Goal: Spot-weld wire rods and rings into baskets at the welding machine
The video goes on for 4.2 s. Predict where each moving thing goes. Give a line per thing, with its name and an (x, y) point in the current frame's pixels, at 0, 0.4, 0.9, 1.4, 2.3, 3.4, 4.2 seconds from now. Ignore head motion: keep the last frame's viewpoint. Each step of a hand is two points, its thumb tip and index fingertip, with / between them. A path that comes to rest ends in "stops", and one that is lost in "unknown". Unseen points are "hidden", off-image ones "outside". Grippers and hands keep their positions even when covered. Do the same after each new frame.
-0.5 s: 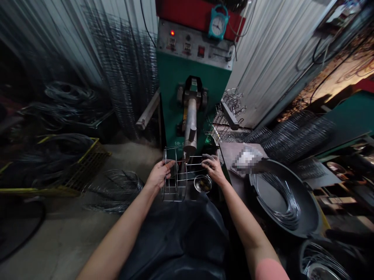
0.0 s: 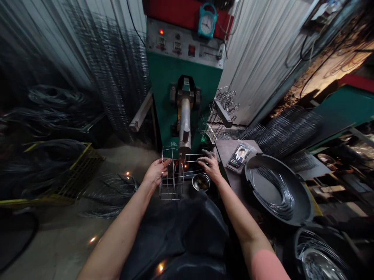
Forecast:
wire basket with hoop handle: (176, 173) (182, 194) (186, 265) (182, 237) (176, 204) (178, 181) (179, 182)
right hand: (200, 161)/(199, 160) (183, 222)/(177, 217) (206, 206)/(197, 212) (218, 181)/(211, 185) (204, 193)/(202, 192) (196, 162)/(200, 165) (205, 169)/(207, 172)

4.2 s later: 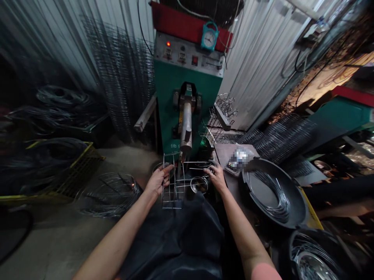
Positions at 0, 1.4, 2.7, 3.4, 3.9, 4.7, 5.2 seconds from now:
wire basket with hoop handle: (178, 180) (179, 172) (172, 253) (173, 257) (178, 252) (179, 258) (180, 244)
left hand: (175, 166)/(170, 167) (174, 159)/(168, 160) (165, 169)/(163, 165) (157, 200)/(154, 198) (173, 178)/(173, 175) (168, 183)/(178, 176) (172, 172)/(177, 171)
right hand: (203, 169)/(205, 172) (195, 160)/(198, 162) (206, 163)/(201, 159) (192, 178)/(190, 180) (193, 178)/(188, 175) (193, 179)/(187, 175) (194, 172)/(188, 168)

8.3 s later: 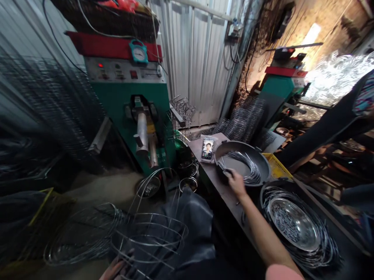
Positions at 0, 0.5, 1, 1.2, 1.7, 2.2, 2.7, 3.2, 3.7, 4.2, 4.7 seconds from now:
wire basket with hoop handle: hidden hidden hidden (145, 227) (136, 216) (136, 228) (135, 236) (136, 226) (134, 210) (136, 201) (131, 199)
small wire piece: hidden hidden (250, 190) (205, 203) (181, 181) (166, 188) (159, 190) (159, 185) (155, 175) (154, 167) hidden
right hand: (227, 174)/(225, 172) (280, 216)/(280, 219) (249, 192)/(246, 191) (206, 201)/(205, 202) (183, 183)/(185, 188) (163, 186)/(166, 193) (157, 188)/(161, 194) (158, 182)/(161, 188) (155, 172)/(157, 178) (153, 165)/(156, 170) (155, 196)/(155, 200)

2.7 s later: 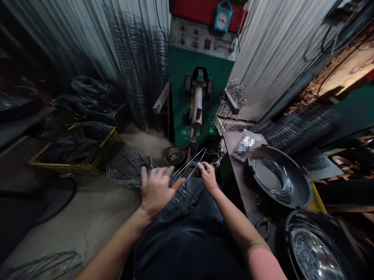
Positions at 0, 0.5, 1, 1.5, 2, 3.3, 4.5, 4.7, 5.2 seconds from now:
wire basket with hoop handle: (175, 193) (175, 185) (175, 172) (176, 165) (173, 162) (188, 183) (175, 180) (175, 179) (172, 177)
small wire piece: (199, 166) (199, 162) (197, 151) (197, 144) hidden hidden hidden hidden hidden
left hand: (182, 180)/(174, 168) (195, 167)/(192, 164) (194, 156)/(191, 154) (194, 147)/(190, 147) (191, 145)/(186, 145) (170, 211)/(184, 213) (170, 190)/(166, 184) (170, 188)/(166, 183) (169, 184)/(162, 180)
right hand: (198, 163)/(198, 170) (200, 159)/(199, 165) (198, 149)/(197, 155) (197, 142)/(197, 147) (192, 169)/(190, 172) (212, 171)/(203, 176) (302, 255)/(301, 257) (307, 262)/(302, 261) unknown

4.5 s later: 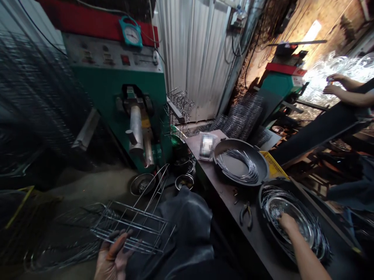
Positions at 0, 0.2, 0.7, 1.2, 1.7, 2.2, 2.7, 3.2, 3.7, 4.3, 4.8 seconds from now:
wire basket with hoop handle: (133, 224) (132, 223) (124, 225) (122, 237) (127, 239) (129, 240) (123, 248) (131, 234) (129, 214) (128, 205) (126, 202)
small wire piece: hidden hidden hidden (160, 189) (165, 192) (156, 196) (155, 197) (155, 185) (151, 174) (149, 168) hidden
left hand: (128, 243)/(120, 238) (127, 240)/(120, 236) (119, 238)/(110, 237) (109, 259)/(105, 252) (116, 259)/(111, 249) (113, 264)/(111, 253) (152, 211)/(141, 199) (152, 195)/(147, 191) (149, 182)/(145, 179) (146, 173)/(143, 174) (146, 174)/(142, 174)

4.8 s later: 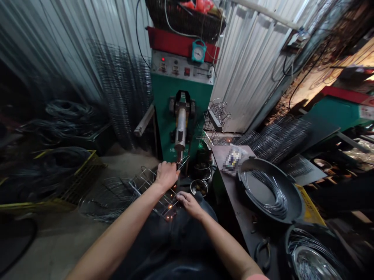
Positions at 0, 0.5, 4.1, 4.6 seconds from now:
left hand: (178, 170)/(174, 169) (178, 169)/(173, 168) outside (123, 210)/(120, 204)

